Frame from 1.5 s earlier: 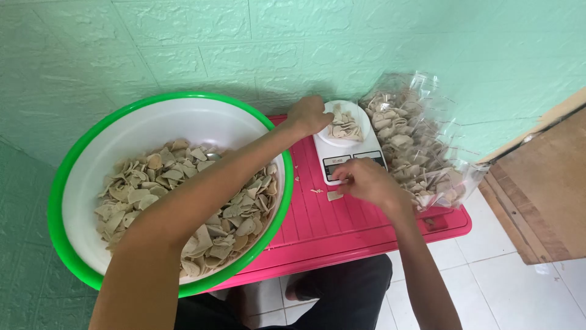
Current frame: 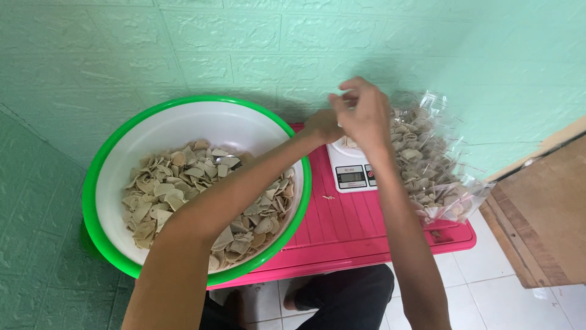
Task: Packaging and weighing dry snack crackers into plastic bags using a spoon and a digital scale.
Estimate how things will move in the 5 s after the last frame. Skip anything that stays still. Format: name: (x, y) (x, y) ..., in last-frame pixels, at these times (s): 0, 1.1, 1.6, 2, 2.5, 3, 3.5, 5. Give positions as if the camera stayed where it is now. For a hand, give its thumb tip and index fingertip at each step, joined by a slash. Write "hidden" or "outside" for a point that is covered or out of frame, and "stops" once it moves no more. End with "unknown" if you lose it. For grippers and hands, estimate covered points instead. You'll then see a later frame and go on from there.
clear bag filled with crackers: (349, 141) (355, 124) (361, 128) (426, 164) (438, 195) (436, 197) (435, 195) (432, 193)
left hand: (348, 127)/(337, 117) (356, 120)/(348, 109) (369, 118)/(373, 106) (412, 166)/(413, 148) (423, 205)/(422, 186) stops
right hand: (331, 101)/(340, 93) (369, 123)/(371, 119) (365, 125)/(389, 111) (426, 163)/(443, 151) (455, 206)/(468, 197) (453, 211)/(475, 199) (430, 226)/(477, 204) (462, 193)/(490, 205)

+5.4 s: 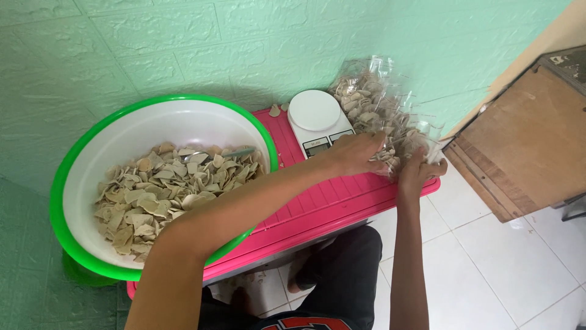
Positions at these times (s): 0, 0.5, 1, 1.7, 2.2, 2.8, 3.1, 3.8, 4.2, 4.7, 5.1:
clear bag filled with crackers: (386, 154) (386, 154) (386, 155) (355, 162) stops
clear bag filled with crackers: (418, 147) (415, 148) (414, 158) (403, 159) stops
small clear plastic bag: hidden hidden hidden hidden hidden hidden hidden outside (50, 214) (77, 233) outside
left hand: (381, 164)/(376, 148) (381, 165)/(375, 149) (384, 166)/(374, 149) (257, 120)/(250, 104) outside (112, 247)/(104, 230) (119, 247)/(121, 247) outside (46, 214)/(30, 221) (67, 237)/(73, 239) outside
right hand: (420, 146)/(442, 158) (420, 155)/(441, 162) (432, 160)/(446, 165) (317, 113)/(311, 102) outside outside/(6, 222) outside/(9, 230) outside (81, 156)/(75, 152) (105, 160)/(104, 159) (106, 150)/(101, 145)

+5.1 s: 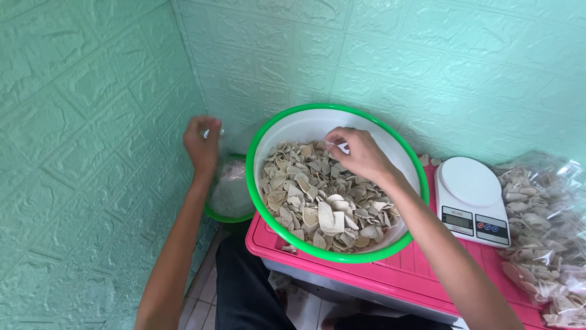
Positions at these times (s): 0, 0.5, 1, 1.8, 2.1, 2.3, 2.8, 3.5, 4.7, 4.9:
small clear plastic bag: (229, 142) (329, 92) (351, 102) (363, 106) (354, 111) (345, 117) (345, 113) (360, 119) (341, 116) (341, 115)
metal spoon: (366, 177) (366, 177) (366, 177) (366, 177) (366, 177) (366, 177) (366, 177) (366, 177) (362, 174) (355, 157)
left hand: (218, 122)/(214, 123) (318, 78)/(316, 67) (337, 91)/(336, 77) (338, 96)/(336, 96) (337, 98)/(341, 96) (342, 105)/(344, 95) (348, 124)/(358, 98) (355, 143)/(356, 72) (335, 132)/(345, 97) (334, 130)/(344, 93)
right hand: (331, 146)/(327, 140) (339, 142)/(344, 113) (374, 112)/(377, 112) (376, 114)/(376, 109) (370, 120)/(368, 114) (373, 118)/(369, 108) (364, 122)/(356, 108) (396, 119)/(350, 97) (378, 179)/(372, 180) (366, 161)/(363, 160)

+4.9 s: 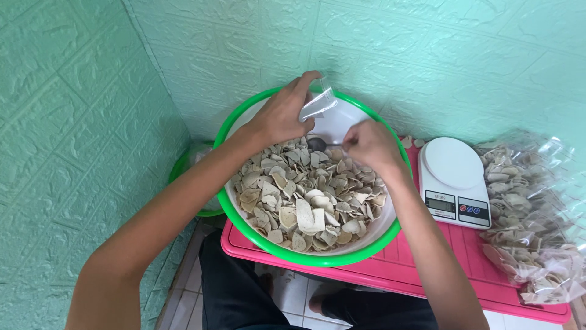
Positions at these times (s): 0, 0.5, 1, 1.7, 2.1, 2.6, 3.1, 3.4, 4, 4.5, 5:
small clear plastic bag: (318, 101) (320, 103) (319, 106) (311, 106) (311, 105) (315, 107) (310, 113) (317, 119) (325, 116) (309, 83) (308, 83)
metal spoon: (337, 145) (338, 136) (334, 142) (334, 138) (349, 125) (356, 107) (387, 118) (340, 125) (355, 124) (350, 128) (338, 142)
left hand: (310, 118)/(319, 76) (308, 126)/(319, 79) (306, 129)/(318, 81) (298, 129)/(307, 80) (299, 126)/(305, 79) (307, 133)/(312, 88) (308, 126)/(316, 98) (311, 131)/(324, 99) (318, 139)/(340, 110) (312, 111)/(321, 84) (311, 112)/(314, 90)
right hand: (348, 150)/(345, 149) (346, 122)/(338, 137) (335, 127)/(329, 142) (351, 117)/(340, 132) (376, 108)/(361, 119) (383, 95)/(366, 102) (411, 87)/(387, 99) (318, 142)/(321, 122) (329, 123)/(328, 117) (348, 116)/(339, 117) (339, 135)/(334, 140)

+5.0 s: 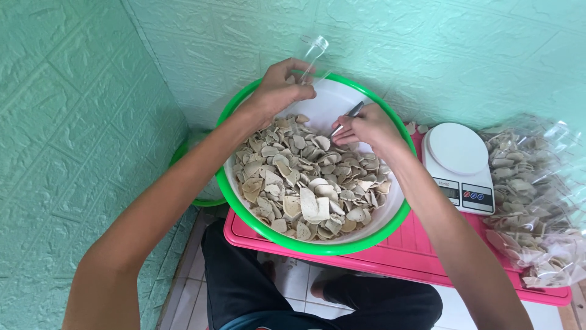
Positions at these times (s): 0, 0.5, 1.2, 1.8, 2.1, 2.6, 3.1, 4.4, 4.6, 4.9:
small clear plastic bag: (309, 66) (304, 82) (313, 109) (307, 69) (307, 71) (304, 81) (297, 102) (305, 55) (298, 53) (293, 54)
metal spoon: (341, 127) (337, 123) (356, 85) (341, 120) (336, 131) (335, 128) (354, 105) (337, 123) stops
left hand: (312, 96)/(316, 73) (310, 110)/(302, 88) (320, 126)/(315, 112) (308, 87)/(319, 62) (308, 85)/(320, 64) (311, 93)/(313, 75) (303, 112)/(300, 101) (306, 89)/(321, 41) (307, 83)/(316, 48) (307, 77)/(309, 57)
right hand: (341, 120)/(336, 126) (354, 104)/(346, 113) (376, 78)/(366, 77) (346, 114)/(342, 117) (338, 124)/(332, 131) (344, 114)/(337, 124) (379, 91)/(368, 96) (343, 116)/(337, 119) (343, 119)/(338, 125) (348, 111)/(341, 120)

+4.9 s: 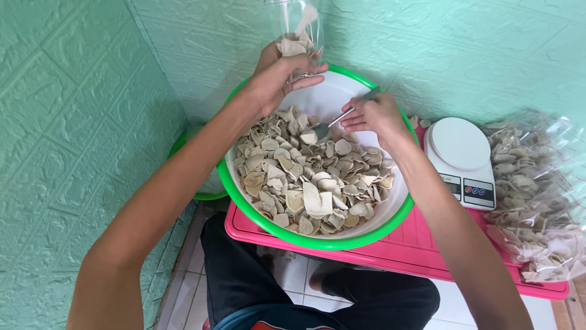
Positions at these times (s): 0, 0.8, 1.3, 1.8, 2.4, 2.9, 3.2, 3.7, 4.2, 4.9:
small clear plastic bag: (299, 42) (308, 48) (303, 54) (297, 69) (317, 68) (307, 47) (308, 48) (309, 52) (302, 59) (316, 100)
metal spoon: (340, 117) (335, 127) (337, 119) (359, 90) (383, 51) (360, 93) (346, 116) (338, 122) (337, 121) (368, 80)
left hand: (312, 67)/(314, 46) (317, 78)/(319, 45) (316, 74)/(313, 56) (303, 100)/(299, 76) (321, 104)/(328, 75) (322, 79)/(319, 53) (320, 81)/(319, 55) (326, 78)/(325, 61) (310, 91)/(307, 68) (318, 130)/(316, 109)
right hand: (352, 103)/(344, 112) (338, 117)/(332, 126) (351, 105)/(342, 112) (389, 82)/(377, 84) (403, 60)/(396, 48) (375, 88)/(366, 85) (354, 107)/(349, 110) (340, 114)/(334, 122) (348, 107)/(340, 116) (399, 72)/(387, 74)

